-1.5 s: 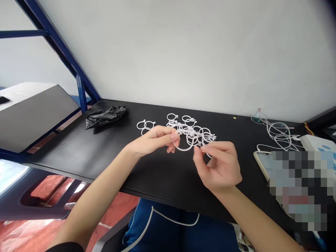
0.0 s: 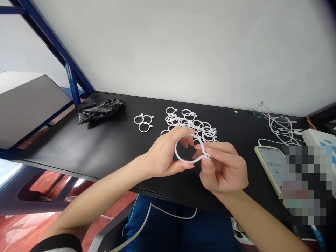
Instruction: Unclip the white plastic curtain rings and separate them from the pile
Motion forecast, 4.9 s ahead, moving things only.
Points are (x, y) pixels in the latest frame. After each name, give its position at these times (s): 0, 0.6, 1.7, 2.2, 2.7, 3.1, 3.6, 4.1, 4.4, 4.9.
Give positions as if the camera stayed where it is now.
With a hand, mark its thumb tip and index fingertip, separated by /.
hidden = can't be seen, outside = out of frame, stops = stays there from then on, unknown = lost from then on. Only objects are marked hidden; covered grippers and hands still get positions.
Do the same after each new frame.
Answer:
white plastic curtain ring: (189, 149) (191, 149) (191, 151) (192, 152) (192, 152) (191, 152) (189, 146) (142, 122) (140, 125) (141, 128)
left hand: (198, 173)/(200, 134) (196, 172)/(203, 136) (195, 174)/(203, 140) (195, 174)/(204, 140) (196, 174)/(204, 140) (194, 171)/(201, 141) (195, 161)/(194, 134) (147, 129)/(143, 120) (146, 129)/(143, 122) (145, 130)/(142, 124)
right hand: (200, 156)/(206, 148) (202, 159)/(198, 158) (203, 166)/(201, 171) (203, 166)/(198, 169) (202, 165)/(197, 167) (203, 165)/(196, 168) (200, 152)/(198, 148) (200, 140)/(200, 139) (200, 139)/(196, 147) (202, 139)/(200, 157)

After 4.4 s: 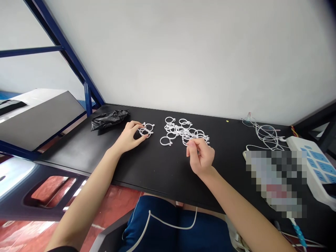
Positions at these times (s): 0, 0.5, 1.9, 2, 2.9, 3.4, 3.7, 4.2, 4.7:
white plastic curtain ring: (165, 141) (165, 141) (166, 144) (163, 141) (173, 140) (172, 143) (171, 142) (171, 140) (170, 144)
left hand: (147, 136)/(145, 130) (146, 137)/(144, 132) (164, 148)/(164, 150) (164, 146)/(165, 146) (180, 158)/(179, 134) (179, 153)/(183, 138) (178, 152)/(181, 137) (180, 154)/(181, 132) (180, 159)/(177, 142)
right hand: (190, 142)/(187, 149) (192, 143)/(192, 158) (188, 147)/(185, 157) (186, 145)/(182, 153) (183, 147)/(181, 146) (183, 147)/(179, 143) (182, 148)/(178, 140) (183, 147)/(181, 140) (181, 149)/(181, 146)

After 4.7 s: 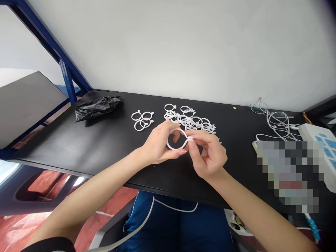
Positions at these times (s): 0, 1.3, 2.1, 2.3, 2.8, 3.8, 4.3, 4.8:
white plastic curtain ring: (177, 139) (180, 149) (179, 145) stops
left hand: (188, 156)/(183, 135) (193, 171)/(182, 146) (190, 169)/(187, 138) (189, 169)/(185, 138) (186, 166)/(184, 136) (184, 162)/(185, 142) stops
right hand: (189, 144)/(190, 140) (192, 151)/(190, 147) (192, 148)/(190, 146) (191, 148)/(190, 146) (188, 147)/(189, 146) (187, 151)/(190, 149) (186, 153)/(187, 162) (186, 151)/(188, 162)

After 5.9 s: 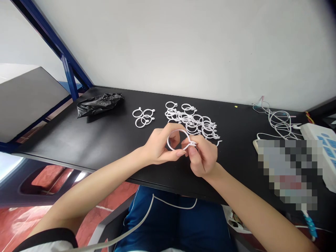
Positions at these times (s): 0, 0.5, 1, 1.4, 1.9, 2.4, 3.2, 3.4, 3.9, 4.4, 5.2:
white plastic curtain ring: (178, 140) (178, 141) (178, 141) (178, 141) (177, 143) (177, 143) (177, 143) (177, 144) (177, 144) (174, 135) (155, 121)
left hand: (188, 156)/(187, 133) (189, 159)/(186, 135) (186, 161)/(185, 136) (187, 160)/(185, 137) (187, 160)/(183, 139) (186, 160)/(184, 139) (187, 160)/(183, 140) (188, 163)/(184, 140) (189, 160)/(182, 139) (184, 136)/(174, 129) (160, 124)/(154, 115)
right hand: (189, 147)/(183, 148) (189, 147)/(183, 149) (188, 147)/(183, 150) (190, 147)/(183, 150) (189, 148)/(184, 154) (188, 148)/(187, 158) (187, 149)/(185, 156) (189, 150)/(183, 152) (188, 149)/(186, 148) (190, 144)/(186, 143) (171, 141)/(168, 134)

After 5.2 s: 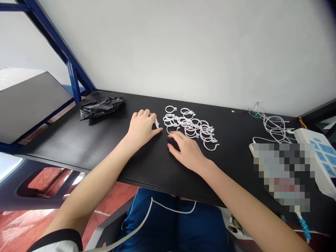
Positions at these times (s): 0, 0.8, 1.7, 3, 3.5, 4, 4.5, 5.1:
white plastic curtain ring: (155, 124) (154, 131) hidden (154, 131) stops
white plastic curtain ring: hidden hidden (179, 131) (180, 145) (190, 146) (176, 140) stops
white plastic curtain ring: hidden (176, 133) (188, 128) (186, 135) (187, 138) (183, 133) (188, 140) (190, 141)
left hand: (160, 128)/(154, 119) (160, 132)/(159, 123) (172, 136)/(173, 134) (188, 155)/(187, 134) (188, 162)/(191, 144) (190, 145)/(184, 143) (186, 132)/(177, 142) (181, 133)/(177, 141)
right hand: (170, 144)/(167, 137) (177, 138)/(172, 139) (186, 132)/(184, 127) (196, 135)/(203, 131) (197, 134)/(206, 131) (191, 132)/(201, 130) (190, 129)/(196, 125) (188, 129)/(193, 123)

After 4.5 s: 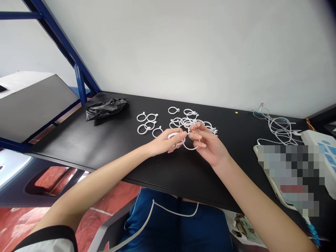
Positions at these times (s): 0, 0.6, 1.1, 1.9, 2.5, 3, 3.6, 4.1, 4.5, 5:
white plastic curtain ring: (176, 139) (177, 140) (172, 132) (195, 131) (191, 129) (189, 134) (183, 145) (180, 137) stops
white plastic curtain ring: (191, 141) (193, 143) (200, 136) hidden hidden hidden hidden hidden hidden hidden
left hand: (189, 133)/(180, 143) (184, 134)/(180, 142) (181, 131)/(179, 135) (188, 129)/(197, 131) (191, 133)/(195, 124) (188, 129)/(187, 131) (190, 138)/(190, 140) (189, 134)/(188, 136) (190, 133)/(188, 138) (192, 138)/(187, 139)
right hand: (193, 130)/(199, 126) (191, 130)/(196, 124) (203, 127)/(207, 120) (194, 139)/(197, 117) (194, 141)/(193, 126) (197, 135)/(198, 127) (192, 139)/(191, 131) (192, 140)/(192, 135) (191, 144)/(191, 132) (190, 144)/(190, 134)

